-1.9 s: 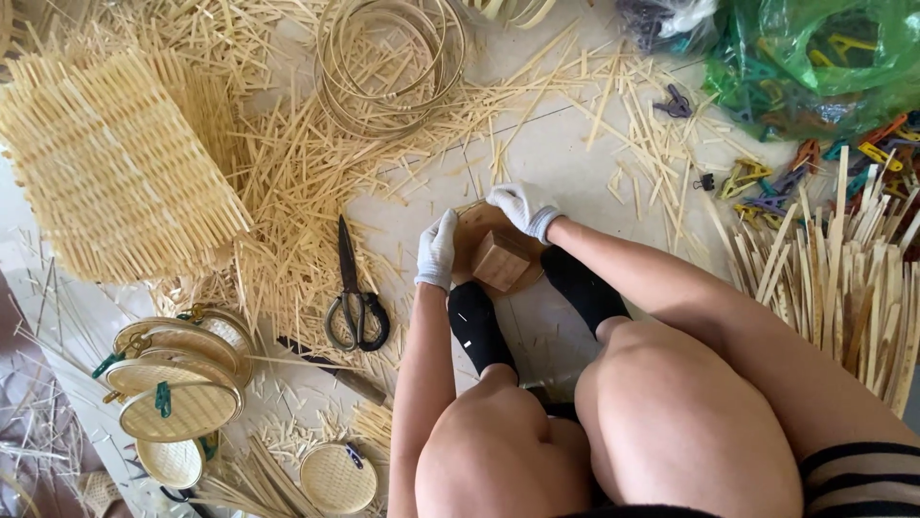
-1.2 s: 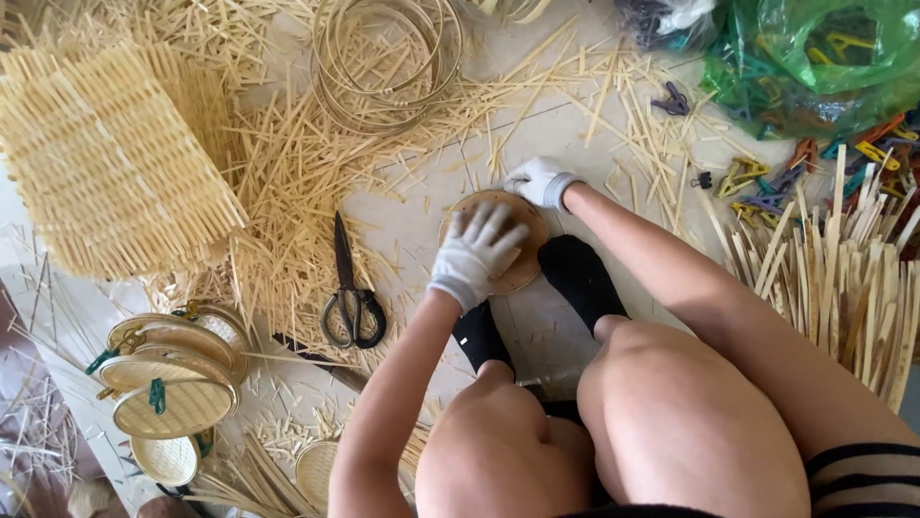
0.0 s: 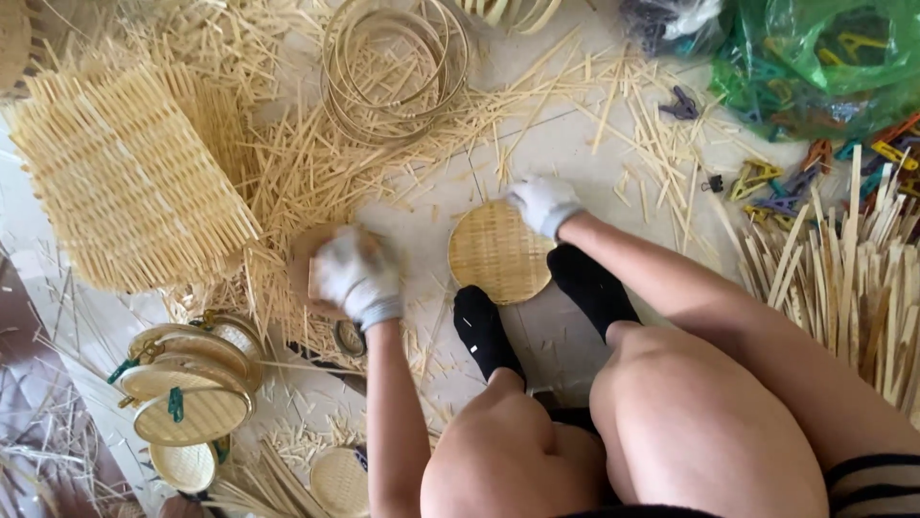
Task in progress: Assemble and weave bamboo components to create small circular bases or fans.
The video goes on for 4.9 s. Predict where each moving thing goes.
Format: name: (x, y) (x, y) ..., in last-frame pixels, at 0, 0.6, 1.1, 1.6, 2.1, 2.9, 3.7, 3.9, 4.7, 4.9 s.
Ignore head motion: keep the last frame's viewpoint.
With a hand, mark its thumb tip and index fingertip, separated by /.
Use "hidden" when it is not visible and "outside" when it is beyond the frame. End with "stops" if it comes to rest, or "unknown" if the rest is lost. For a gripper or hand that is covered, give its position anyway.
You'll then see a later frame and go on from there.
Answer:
round woven bamboo tray: (500, 252) (501, 253) (502, 257) (496, 242) (504, 259) (506, 261) (508, 260) (512, 259) (484, 225) (488, 225)
left hand: (381, 260)/(352, 236) (450, 229)/(445, 228) (458, 225)/(452, 224) (444, 218)/(442, 217) (457, 232)/(453, 228) (462, 235)/(459, 232) (463, 232)/(460, 229) (462, 232)/(457, 229) (443, 233)/(433, 232) (445, 235)/(437, 234)
right hand: (511, 198)/(511, 197) (471, 208)/(471, 204) (498, 209)/(506, 202) (513, 190)/(505, 184) (480, 209)/(479, 207) (476, 209)/(480, 207) (497, 206)/(498, 204) (500, 205)/(503, 202) (746, 255)/(786, 241) (765, 219)/(786, 189)

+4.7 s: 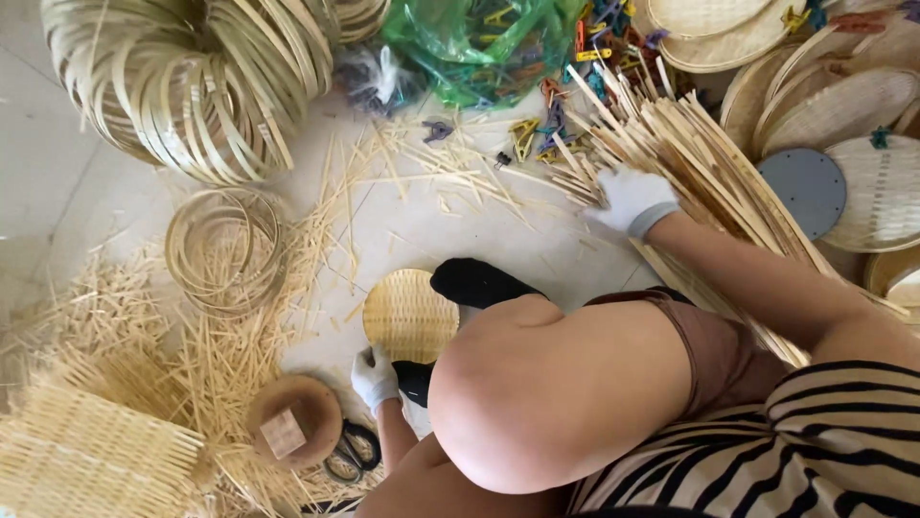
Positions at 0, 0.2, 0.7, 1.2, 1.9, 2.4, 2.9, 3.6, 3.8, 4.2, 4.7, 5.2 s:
round woven bamboo tray: (410, 317) (410, 315) (433, 320) (440, 331) (439, 329) (439, 326) (442, 326) (439, 324) (442, 321) (441, 318) (443, 323) (431, 298)
long thin bamboo strip: hidden hidden hidden (437, 184) (424, 187) (426, 198) (528, 245) (542, 205) (543, 208) (538, 215) (531, 215) (527, 210)
dark purple plastic clip: (437, 131) (437, 131) (437, 131) (437, 131) (437, 131) (437, 131) (437, 131) (437, 131) (432, 150) (422, 184) (391, 306) (384, 312)
left hand: (378, 344)/(374, 348) (377, 346)/(376, 348) (391, 333)/(385, 333) (393, 344)/(390, 341) (395, 346)/(388, 339) (395, 333)/(387, 331) (399, 324)/(394, 326) (394, 319)/(394, 325) (396, 318)/(397, 322) (398, 314)/(398, 315) (394, 317)/(395, 310) (396, 325)/(400, 334)
right hand: (585, 214)/(608, 183) (572, 183)/(571, 154) (408, 196)/(393, 199) (396, 307)/(394, 304) (393, 311)/(391, 310) (395, 309)/(383, 300) (404, 303)/(403, 289) (398, 287)/(395, 274) (445, 152)/(431, 135) (423, 192)/(425, 186) (399, 300)/(388, 302) (407, 260)/(398, 262)

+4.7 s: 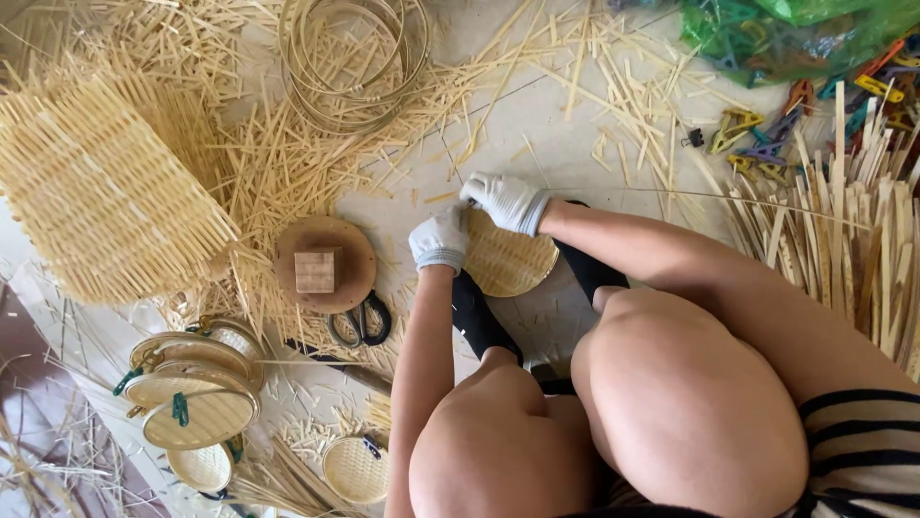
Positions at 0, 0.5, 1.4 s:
round woven bamboo tray: (507, 246) (508, 214) (507, 224)
long thin bamboo strip: (676, 191) (675, 183) (658, 205)
left hand: (462, 213)/(463, 205) (458, 222)/(452, 231) (464, 232)/(455, 234)
right hand: (479, 199)/(467, 195) (507, 160)/(493, 156) (509, 171)/(517, 167)

